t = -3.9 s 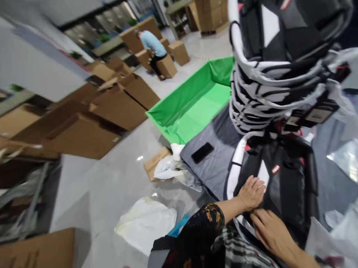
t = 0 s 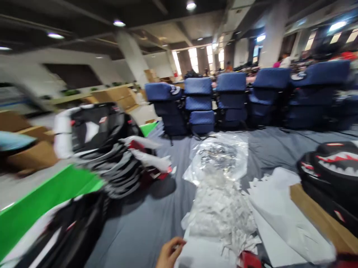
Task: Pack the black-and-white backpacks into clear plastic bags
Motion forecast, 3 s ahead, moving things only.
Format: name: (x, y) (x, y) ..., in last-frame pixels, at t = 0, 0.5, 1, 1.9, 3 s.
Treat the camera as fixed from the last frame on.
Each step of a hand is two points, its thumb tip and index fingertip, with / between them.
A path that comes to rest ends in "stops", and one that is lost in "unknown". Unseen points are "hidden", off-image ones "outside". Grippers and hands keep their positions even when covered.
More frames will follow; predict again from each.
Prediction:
black-and-white backpack with shark teeth print: (333, 165) (247, 200) (176, 229) outside outside
left hand: (191, 242)/(189, 248) (198, 196)/(216, 212) (79, 236)/(106, 230) (63, 254)/(72, 251) outside

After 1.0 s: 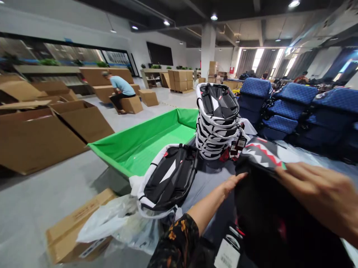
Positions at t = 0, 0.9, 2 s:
black-and-white backpack with shark teeth print: (277, 205) (253, 202) (245, 203)
left hand: (246, 172)/(247, 177) (234, 177)/(229, 178) (235, 195)/(238, 193)
right hand: (277, 176)/(275, 172) (306, 239)/(304, 235) (304, 226)/(301, 231)

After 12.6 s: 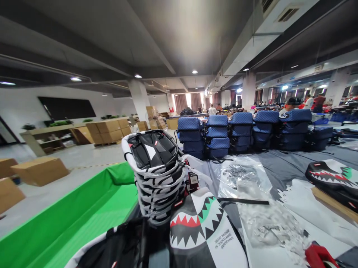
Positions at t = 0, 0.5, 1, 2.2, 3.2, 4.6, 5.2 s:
black-and-white backpack with shark teeth print: (206, 234) (206, 234) (212, 264) (208, 262) outside (194, 248) (202, 244)

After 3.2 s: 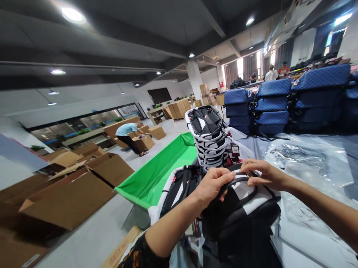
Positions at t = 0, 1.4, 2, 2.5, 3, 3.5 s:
black-and-white backpack with shark teeth print: (241, 216) (226, 189) (232, 188) (232, 188) (232, 188) (225, 179)
translucent white wrapping sheet: hidden (297, 265) (286, 247) (280, 215) (232, 177) (216, 165)
left hand: (240, 173)/(231, 185) (223, 158)/(219, 149) (286, 229)/(284, 240) (271, 213)/(274, 210) (200, 163)/(201, 167) (194, 153)/(192, 151)
right hand: (247, 181)/(242, 178) (290, 248)/(295, 259) (289, 266)/(285, 266) (292, 215)/(287, 218) (240, 155)/(245, 160) (221, 147)/(232, 154)

